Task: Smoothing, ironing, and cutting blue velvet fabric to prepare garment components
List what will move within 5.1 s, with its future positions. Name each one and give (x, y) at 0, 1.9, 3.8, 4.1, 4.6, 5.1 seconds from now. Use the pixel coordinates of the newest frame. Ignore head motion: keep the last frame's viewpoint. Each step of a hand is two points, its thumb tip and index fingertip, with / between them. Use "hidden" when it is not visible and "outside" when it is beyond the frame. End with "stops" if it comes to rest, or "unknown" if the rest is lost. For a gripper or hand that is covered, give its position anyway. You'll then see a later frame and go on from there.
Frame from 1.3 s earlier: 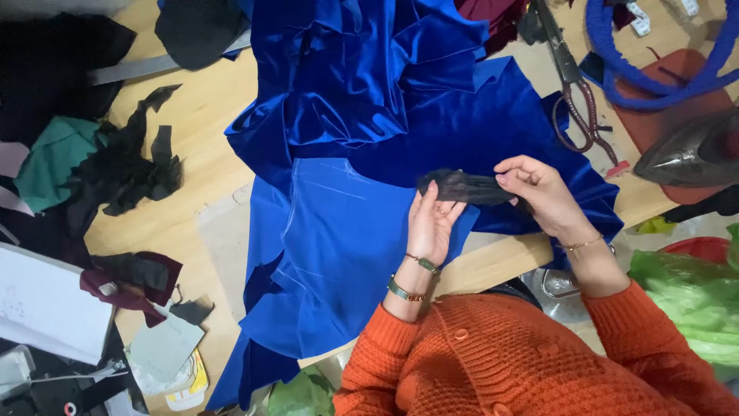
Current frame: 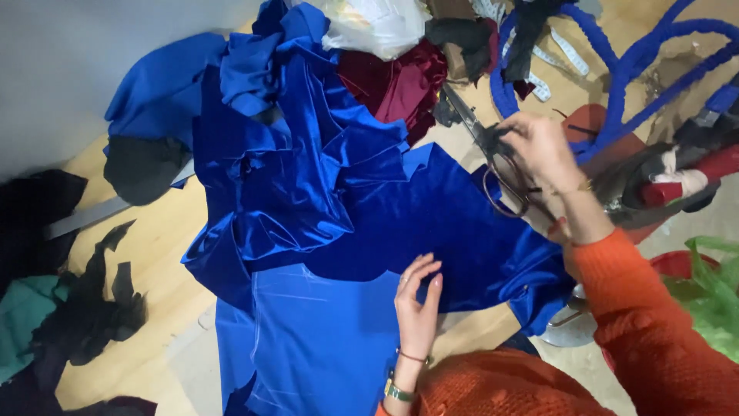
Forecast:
black sheer fabric scrap: (494, 141) hidden (459, 6) stops
left hand: (435, 276)/(439, 265) (441, 281)/(445, 275) (430, 270)/(434, 264) (429, 273)/(434, 267) (432, 290)/(436, 283) (414, 311)/(387, 284)

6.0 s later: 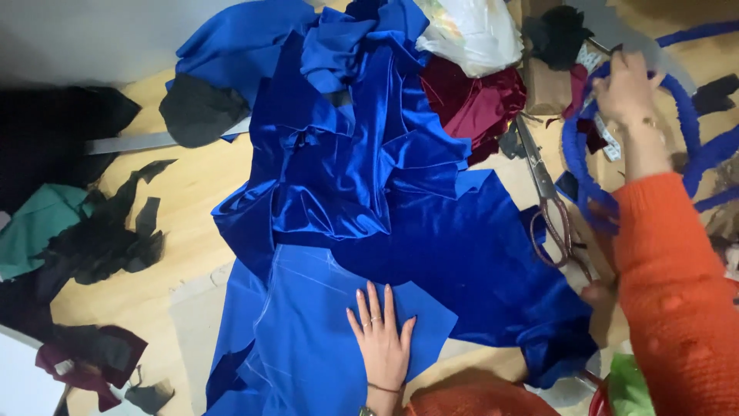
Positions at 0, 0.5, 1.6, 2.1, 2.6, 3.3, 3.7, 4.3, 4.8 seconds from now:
narrow black interfacing strip: hidden (382, 295) (362, 291) (357, 286) (358, 283) (361, 293) (370, 311) (364, 293) (370, 289)
left hand: (414, 316)/(388, 286) (375, 303)/(379, 285) (344, 282)/(334, 266) (335, 277)/(312, 251) (333, 268)/(319, 250) (344, 291)/(338, 273) (364, 293)/(383, 310) (350, 281)/(348, 274) (348, 274)/(342, 270)
right hand: (592, 84)/(611, 56) (387, 353)/(375, 328) (384, 301)/(383, 288) (384, 294)/(380, 281) (383, 292)/(379, 281) (361, 301)/(365, 296) (379, 302)/(381, 314) (382, 297)/(391, 306) (398, 302)/(404, 301)

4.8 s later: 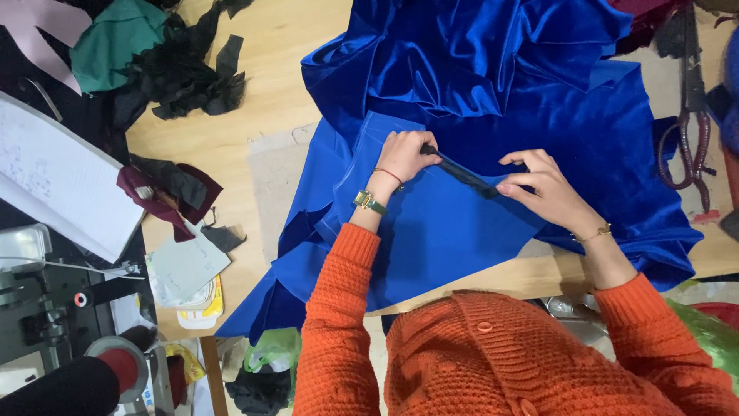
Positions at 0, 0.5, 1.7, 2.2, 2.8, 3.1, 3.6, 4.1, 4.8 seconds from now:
narrow black interfacing strip: (464, 176) (459, 176) (461, 174) (445, 165) (442, 160) (442, 160) (442, 159) (459, 168) (459, 168)
left hand: (438, 159)/(433, 154) (433, 159)/(429, 152) (433, 161)/(429, 153) (423, 142)/(421, 141) (429, 133)/(418, 135) (424, 134)/(412, 125) (428, 129)/(411, 118) (453, 178)/(453, 149) (496, 220)/(481, 172)
right hand: (499, 190)/(502, 192) (504, 191)/(514, 189) (527, 171)/(530, 146) (444, 214)/(440, 177) (444, 216)/(440, 177) (444, 215)/(439, 177) (444, 215)/(439, 177) (442, 216)/(445, 180) (489, 233)/(493, 193)

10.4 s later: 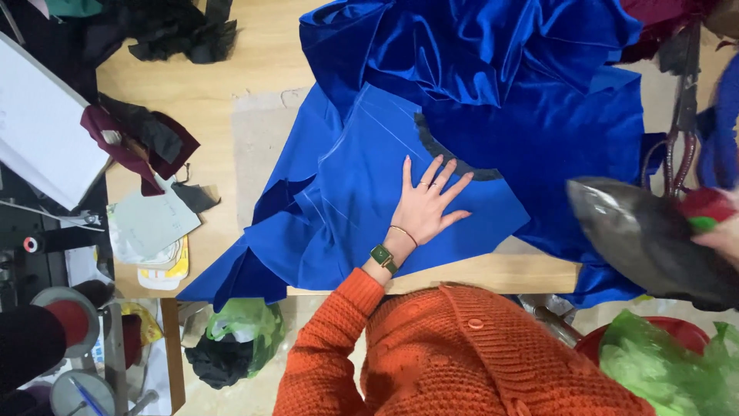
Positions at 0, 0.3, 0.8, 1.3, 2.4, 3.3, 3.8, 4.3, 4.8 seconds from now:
steam iron with red handle: (670, 235) (571, 201) (552, 188) (579, 194) (527, 182) (528, 184) (525, 183) (500, 170) (521, 182)
left hand: (471, 213)/(473, 174) (470, 213)/(471, 173) (468, 213)/(469, 173) (468, 213)/(469, 173) (467, 213)/(453, 181) (448, 196)/(441, 150) (448, 195)/(434, 144) stops
right hand: (675, 233)/(690, 190) (577, 219)/(602, 175) (554, 201)/(579, 157) (582, 207)/(614, 169) (525, 197)/(545, 149) (527, 200)/(547, 152) (524, 198)/(550, 155) (496, 180)/(516, 132) (522, 196)/(544, 151)

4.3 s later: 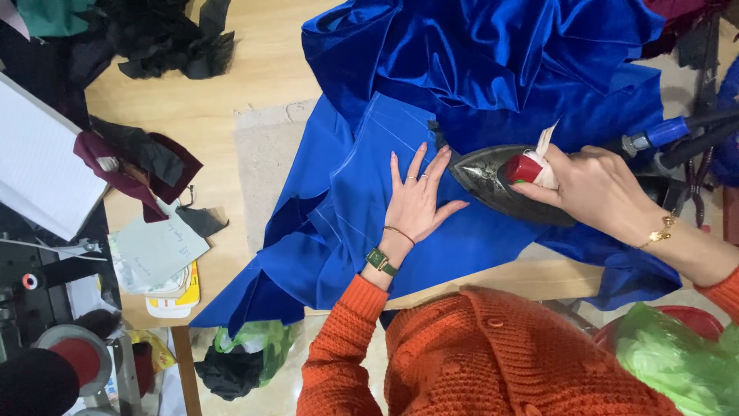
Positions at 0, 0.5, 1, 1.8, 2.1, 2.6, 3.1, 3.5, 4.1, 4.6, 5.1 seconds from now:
steam iron with red handle: (528, 181) (548, 190) (568, 202) (520, 173) (515, 168) (509, 164) (509, 165) (508, 164) (503, 157) (501, 152) (499, 145)
left hand: (468, 203)/(449, 151) (468, 202)/(451, 152) (464, 195)/(447, 147) (452, 188)/(438, 146) (449, 185)/(436, 145) (448, 168)/(442, 129) (434, 141)/(425, 118) (431, 123)/(427, 118) (434, 118)/(428, 114) (433, 112)/(431, 98) (410, 99)/(412, 88)
right hand: (521, 190)/(541, 139) (547, 203)/(569, 156) (571, 217)/(602, 177) (514, 182)/(547, 147) (506, 175)/(538, 138) (501, 171)/(527, 128) (501, 172)/(528, 133) (501, 170)/(527, 132) (495, 164)/(521, 126) (493, 159)/(526, 129) (487, 150)/(527, 124)

